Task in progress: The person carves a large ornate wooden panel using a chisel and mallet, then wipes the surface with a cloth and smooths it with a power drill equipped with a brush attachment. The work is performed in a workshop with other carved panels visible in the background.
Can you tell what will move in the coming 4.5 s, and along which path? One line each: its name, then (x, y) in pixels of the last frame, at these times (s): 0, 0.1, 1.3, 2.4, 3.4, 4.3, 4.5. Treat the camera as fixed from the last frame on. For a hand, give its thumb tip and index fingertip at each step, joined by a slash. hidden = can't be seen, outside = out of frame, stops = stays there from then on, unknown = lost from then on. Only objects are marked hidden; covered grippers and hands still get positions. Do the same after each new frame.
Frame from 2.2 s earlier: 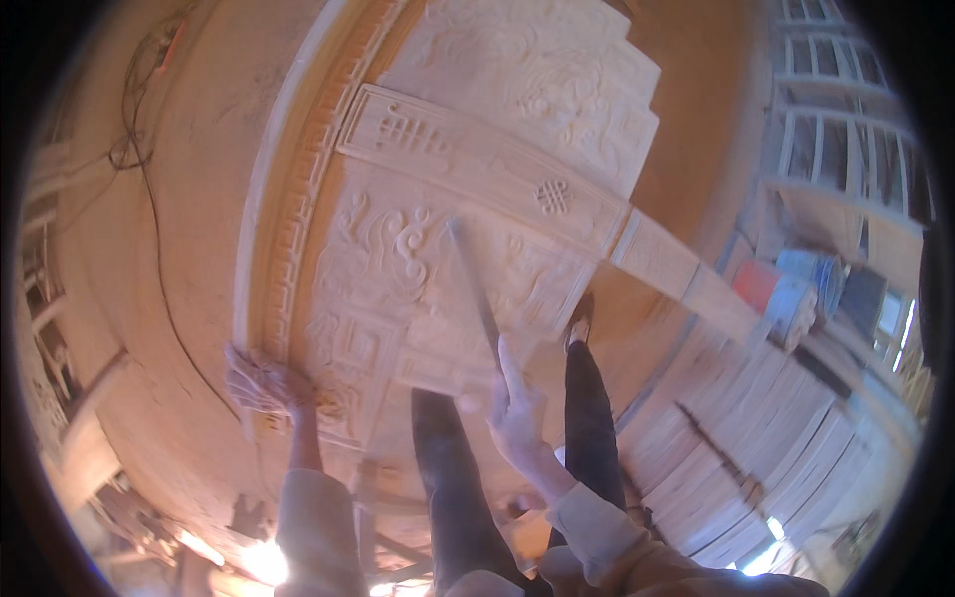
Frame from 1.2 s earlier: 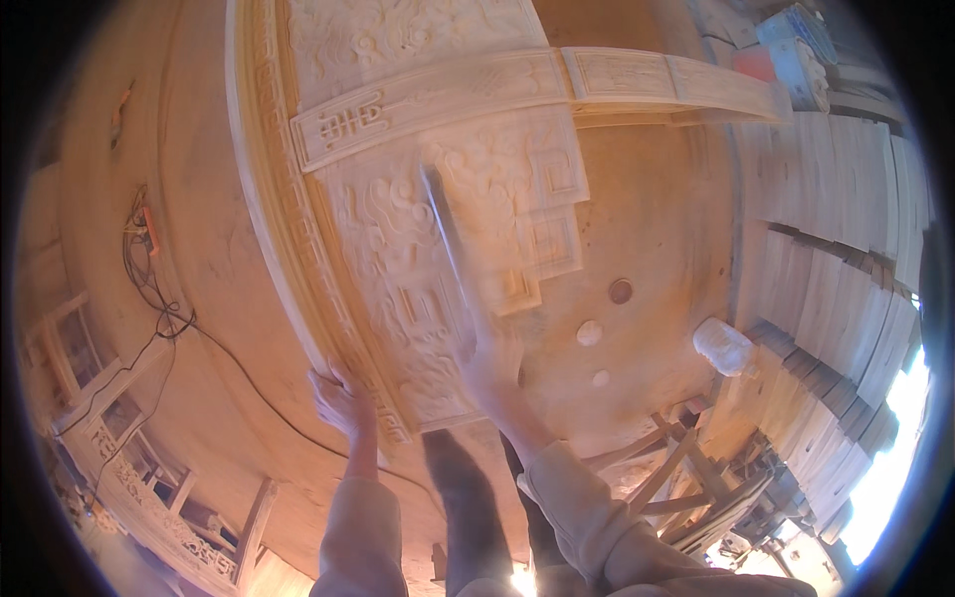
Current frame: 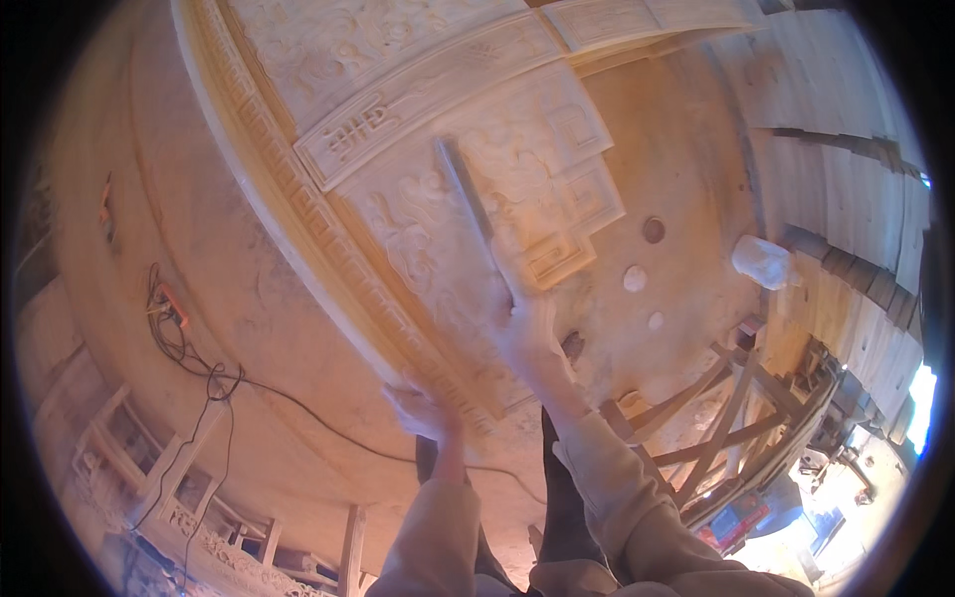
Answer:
long flat steel chisel: (494, 261) (496, 257) (506, 272) (513, 280) (508, 298) (535, 266) (540, 297)
right hand: (496, 302)/(501, 244) (496, 295)/(503, 246) (519, 293)/(515, 255) (518, 300)/(515, 263) (520, 313)/(516, 276) (539, 291)/(540, 253) (546, 317)/(543, 283)

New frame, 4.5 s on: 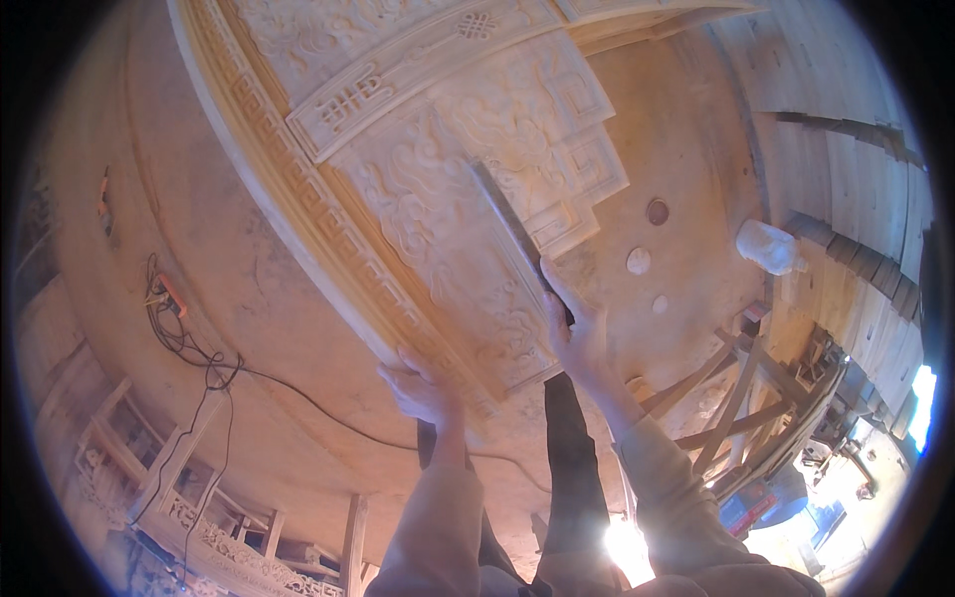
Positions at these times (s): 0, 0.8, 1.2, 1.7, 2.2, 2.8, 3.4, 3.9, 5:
long flat steel chisel: (542, 272) (511, 260) (507, 269) (542, 287) (536, 283) (533, 285) (530, 290) (536, 280) (509, 249)
right hand: (548, 292)/(545, 256) (524, 279)/(520, 244) (516, 288)/(516, 248) (548, 316)/(544, 279) (543, 308)/(542, 267) (535, 308)/(533, 273) (530, 310)/(532, 276) (545, 306)/(545, 266) (513, 306)/(515, 239)

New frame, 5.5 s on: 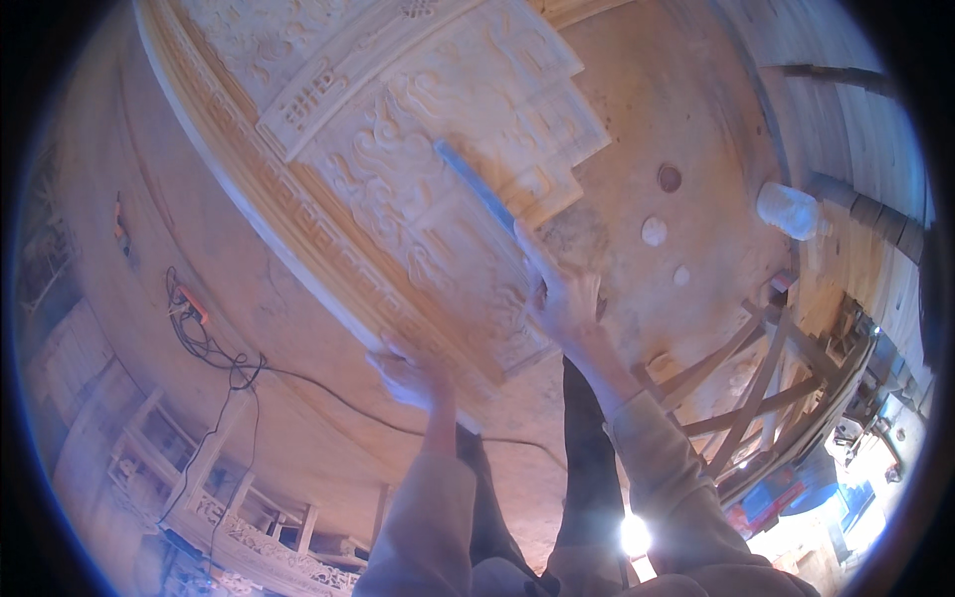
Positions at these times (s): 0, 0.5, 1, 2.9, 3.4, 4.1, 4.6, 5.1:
long flat steel chisel: (525, 242) (507, 250) (436, 282) (484, 413) (497, 395) (551, 322) (577, 308) (601, 224)
left hand: (383, 331)/(384, 347) (384, 334)/(389, 350) (402, 332)/(387, 348) (409, 334)/(392, 331) (357, 283)/(334, 280) (319, 247)/(310, 270) (321, 252)/(305, 274) (321, 258)/(303, 281)
right hand: (535, 276)/(520, 222) (519, 267)/(509, 223) (426, 303)/(455, 239) (479, 415)/(499, 385) (492, 409)/(514, 369) (555, 347)/(555, 304) (590, 326)/(575, 279) (574, 224)/(547, 192)

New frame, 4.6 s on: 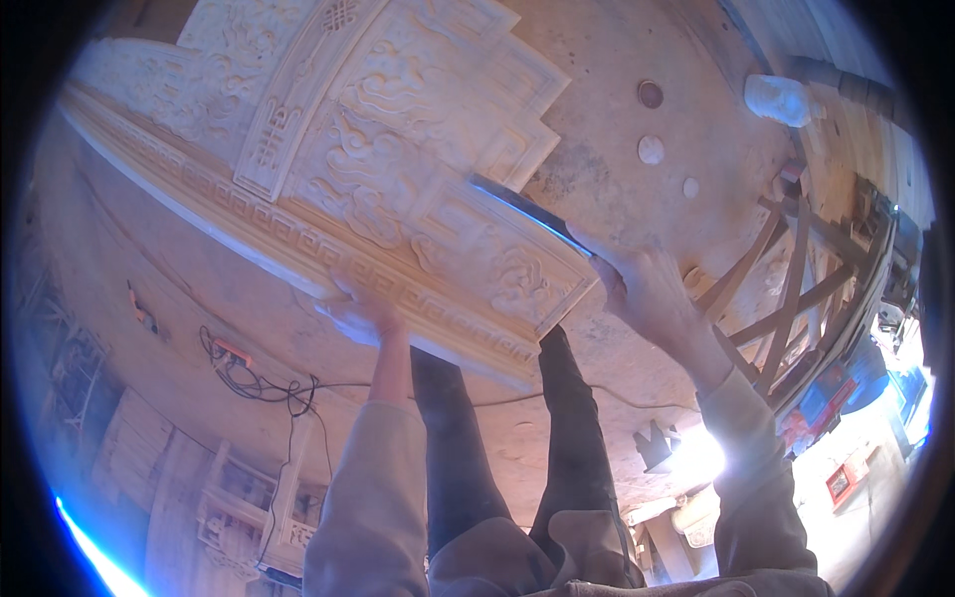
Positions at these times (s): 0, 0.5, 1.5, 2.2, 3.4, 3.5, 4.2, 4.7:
long flat steel chisel: (586, 251) (587, 163) (561, 101) (549, 95) (572, 109) (565, 102) (583, 154) (586, 135)
right hand: (603, 265)/(576, 223) (561, 170)/(524, 147) (540, 111)/(513, 115) (529, 103)/(509, 106) (538, 128)/(545, 123) (529, 124)/(542, 115) (538, 157)/(555, 161) (544, 144)/(557, 141)

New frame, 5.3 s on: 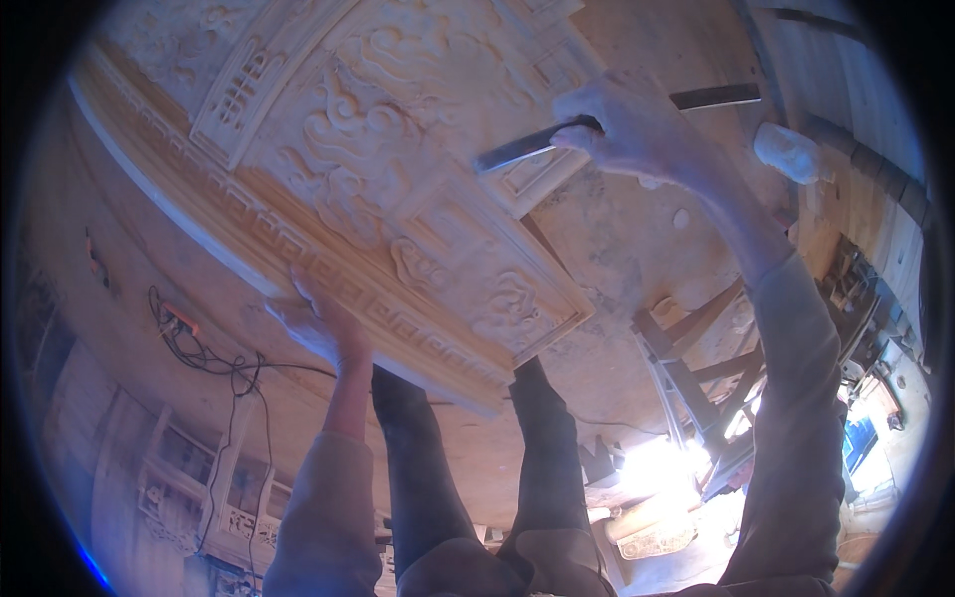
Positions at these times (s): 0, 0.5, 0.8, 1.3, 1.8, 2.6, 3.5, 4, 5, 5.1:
long flat steel chisel: (615, 122) (607, 128) (593, 96) (609, 148) (611, 145) (604, 139) (579, 227) (547, 251) (509, 262) (503, 268)
right hand: (569, 136)/(582, 134) (562, 144)/(572, 135) (547, 116)/(552, 104) (552, 150)/(571, 149) (561, 148)/(581, 148) (558, 148)/(572, 146) (545, 209)/(526, 169) (524, 252)/(498, 176) (497, 241)/(491, 182) (487, 241)/(486, 187)

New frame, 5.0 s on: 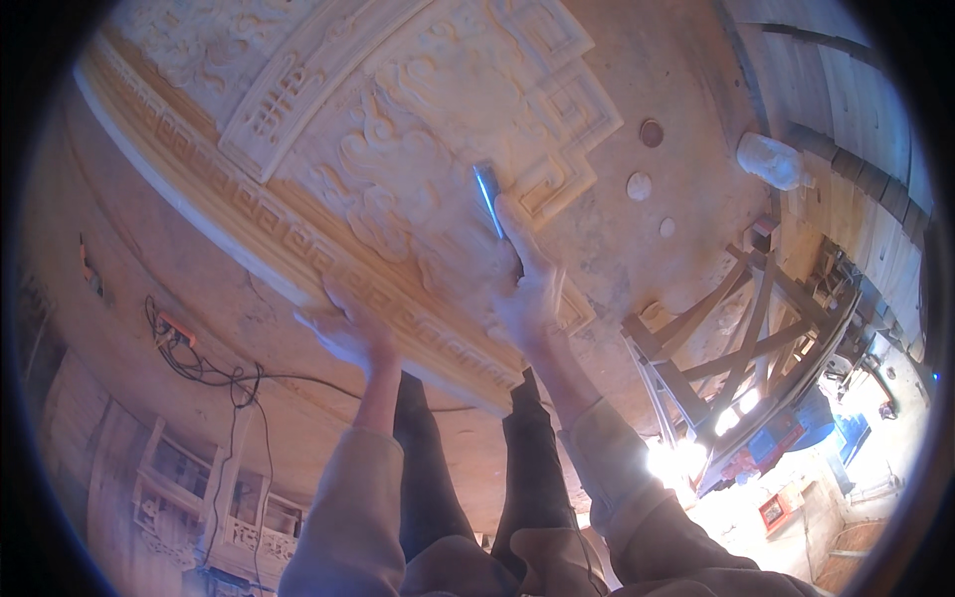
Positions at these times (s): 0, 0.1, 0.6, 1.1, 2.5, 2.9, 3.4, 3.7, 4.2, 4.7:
long flat steel chisel: (521, 272) (515, 278) (492, 301) (522, 294) (581, 284) (581, 291) (600, 297) (606, 311) (591, 291) (601, 296)
left hand: (326, 275)/(302, 291) (326, 276)/(305, 295) (327, 270)/(318, 292) (335, 269)/(322, 290) (341, 265)/(327, 290) (339, 267)/(324, 293) (342, 266)/(314, 298) (341, 266)/(311, 294) (339, 267)/(317, 289) (338, 266)/(319, 288)
right hand: (509, 253)/(506, 200) (499, 253)/(499, 205) (475, 239)/(479, 199) (490, 253)/(491, 207) (543, 267)/(517, 185) (547, 253)/(518, 192) (564, 273)/(539, 207) (567, 285)/(543, 218) (566, 262)/(537, 203) (568, 272)/(545, 212)

